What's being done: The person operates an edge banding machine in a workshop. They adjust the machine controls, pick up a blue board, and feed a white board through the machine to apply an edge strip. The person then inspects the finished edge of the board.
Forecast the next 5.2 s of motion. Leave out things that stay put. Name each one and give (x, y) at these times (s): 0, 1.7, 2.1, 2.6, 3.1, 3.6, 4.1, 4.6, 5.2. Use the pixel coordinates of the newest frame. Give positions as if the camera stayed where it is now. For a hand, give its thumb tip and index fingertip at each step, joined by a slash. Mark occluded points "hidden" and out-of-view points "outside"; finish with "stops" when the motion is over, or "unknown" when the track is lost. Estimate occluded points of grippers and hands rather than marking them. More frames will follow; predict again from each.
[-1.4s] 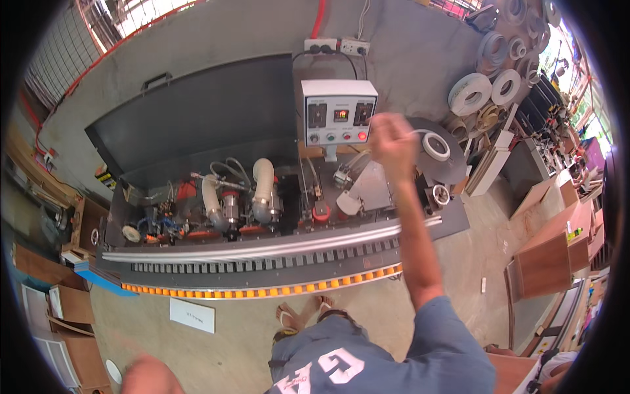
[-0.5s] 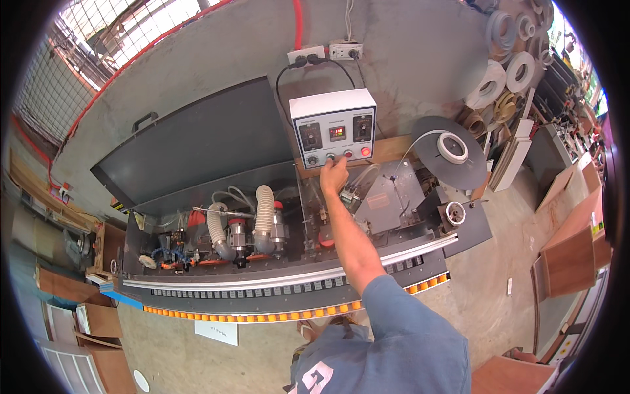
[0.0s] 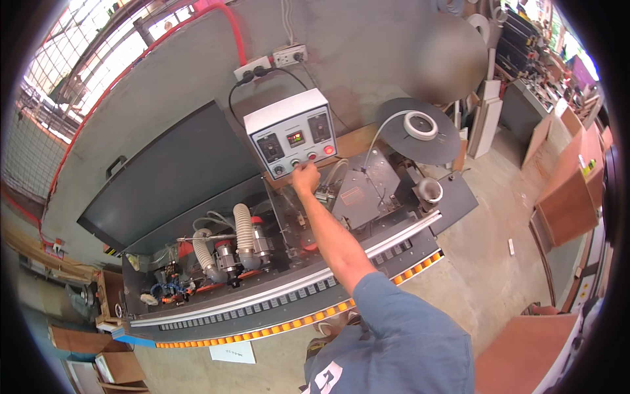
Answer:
left hand: outside (284, 175)/(263, 165) (288, 172)/(265, 161) (286, 169)/(263, 160) (289, 199)/(276, 196) (343, 339)/(336, 340) (430, 377)/(430, 375) (443, 366)/(443, 366) (417, 382)/(414, 380)
right hand: (295, 168)/(297, 170) (317, 140)/(324, 128) (316, 137)/(326, 127) (315, 137)/(326, 130) (393, 184)/(395, 189) (319, 194)/(321, 202) (293, 233)/(298, 239) (308, 201)/(310, 209) (393, 174)/(394, 185)

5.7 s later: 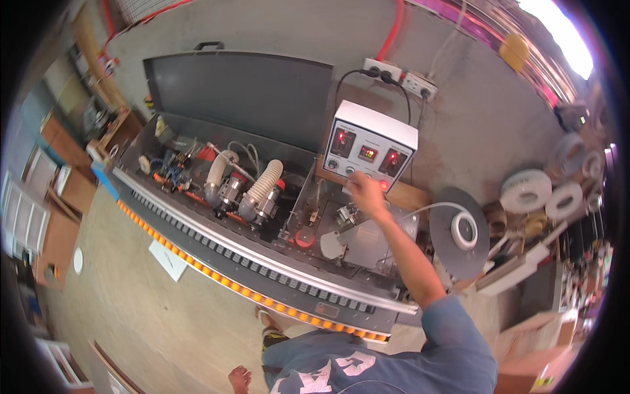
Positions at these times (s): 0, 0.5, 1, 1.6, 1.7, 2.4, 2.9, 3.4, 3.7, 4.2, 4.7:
left hand: (240, 369)/(242, 368) (208, 358)/(211, 359) (201, 352)/(203, 351) (204, 362)/(204, 358) (204, 362)/(204, 357) (198, 356)/(200, 356) (200, 354)/(202, 352) (199, 355)/(200, 353) (205, 361)/(207, 359) (195, 353)/(199, 354) (169, 310)/(168, 310)
right hand: (351, 185)/(352, 178) (334, 168)/(342, 173) (336, 165)/(332, 174) (334, 165)/(331, 173) (335, 165)/(333, 174) (335, 166)/(338, 174) (334, 167)/(336, 175) (338, 166)/(338, 174) (330, 168)/(331, 176) (150, 195)/(154, 189) (337, 234)/(337, 235)

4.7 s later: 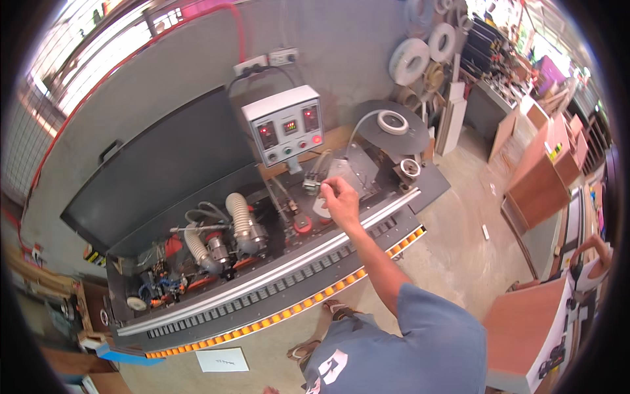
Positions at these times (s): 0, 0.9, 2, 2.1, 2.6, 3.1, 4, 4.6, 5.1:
left hand: (272, 385)/(271, 386) (273, 150)/(268, 147) (274, 147)/(267, 145) (274, 147)/(267, 145) (275, 148)/(268, 147) (273, 149)/(268, 149) (278, 147)/(274, 147) (276, 152)/(273, 147) (349, 316)/(341, 315)
right hand: (325, 186)/(325, 188) (430, 314)/(427, 314) (447, 320)/(450, 319) (474, 322)/(479, 322) (548, 311)/(551, 320) (554, 307)/(556, 319) (552, 301)/(555, 314) (516, 276)/(521, 278) (366, 320)/(367, 314)

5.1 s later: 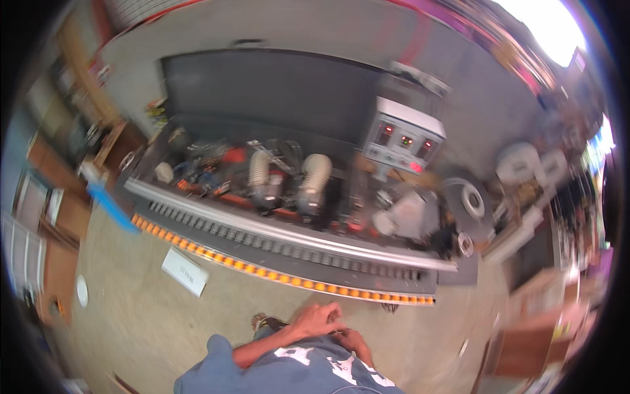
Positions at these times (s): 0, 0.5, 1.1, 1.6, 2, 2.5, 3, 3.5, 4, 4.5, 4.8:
board with one blue and one white face: (111, 209) (111, 209) (111, 209) (111, 209) (111, 203) (109, 206) (111, 226) (60, 249) (124, 346) (188, 378) outside
left hand: (339, 317)/(333, 312) (161, 330)/(162, 325) (89, 313)/(87, 312) (64, 269)/(66, 270) (58, 233)/(59, 233) (62, 211)/(64, 209) (63, 207)/(66, 206) (96, 212)/(105, 219) (106, 266)/(113, 270) (170, 326)/(182, 327) (253, 353)/(265, 352)
right hand: (335, 334)/(339, 330) (268, 305)/(270, 301) (161, 283)/(165, 280) (110, 230)/(113, 225) (104, 200)/(105, 189) (96, 209)/(99, 194) (95, 219)/(97, 219) (29, 248)/(31, 253) (87, 390)/outside outside outside

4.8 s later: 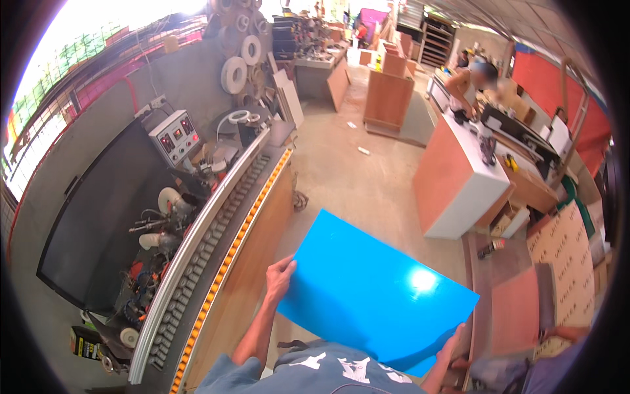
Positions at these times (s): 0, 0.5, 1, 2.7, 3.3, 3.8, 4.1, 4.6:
board with one blue and one white face: (374, 294) (361, 204) (351, 102) (302, 153) (295, 153) stops
left hand: (294, 265)/(294, 257) (283, 191)/(283, 192) (282, 102)/(279, 101) (313, 153)/(312, 167) (298, 161)/(302, 177) (300, 159)/(307, 175) (298, 161)/(305, 175) (295, 165)/(303, 180)
right hand: (462, 325)/(457, 327) (450, 192)/(443, 196) (431, 105)/(419, 106) (324, 117)/(326, 123) (316, 120)/(313, 122) stops

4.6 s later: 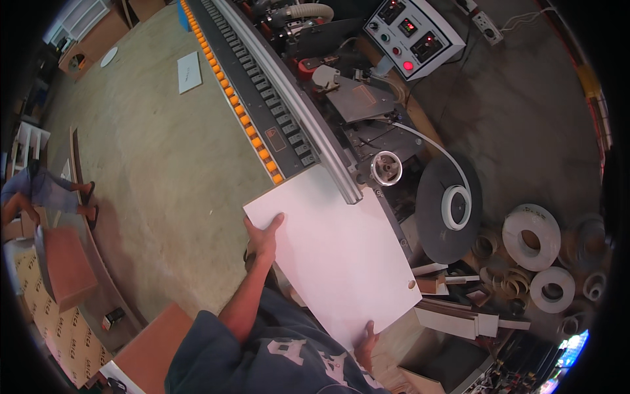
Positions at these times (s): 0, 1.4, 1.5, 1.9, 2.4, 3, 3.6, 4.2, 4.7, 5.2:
board with one blue and one white face: (335, 255) (325, 230) (322, 227) (316, 218) (310, 209) (301, 193) (295, 177) (287, 165) (283, 152) (276, 142)
left hand: (280, 216)/(255, 211) (265, 180)/(240, 177) (263, 178)/(239, 175) (258, 169)/(236, 168) (248, 154)/(230, 159) (237, 138)/(232, 140) (228, 126)/(233, 133) (220, 113)/(228, 122) (217, 104)/(224, 113) (212, 94)/(219, 108)
right hand: (369, 322)/(375, 318) (358, 301)/(376, 306) (358, 300)/(377, 304) (355, 293)/(376, 295) (304, 305)/(340, 298) (277, 264)/(297, 247) (287, 258)/(287, 233) (278, 243)/(279, 217) (270, 231)/(271, 204) (248, 214)/(263, 190)

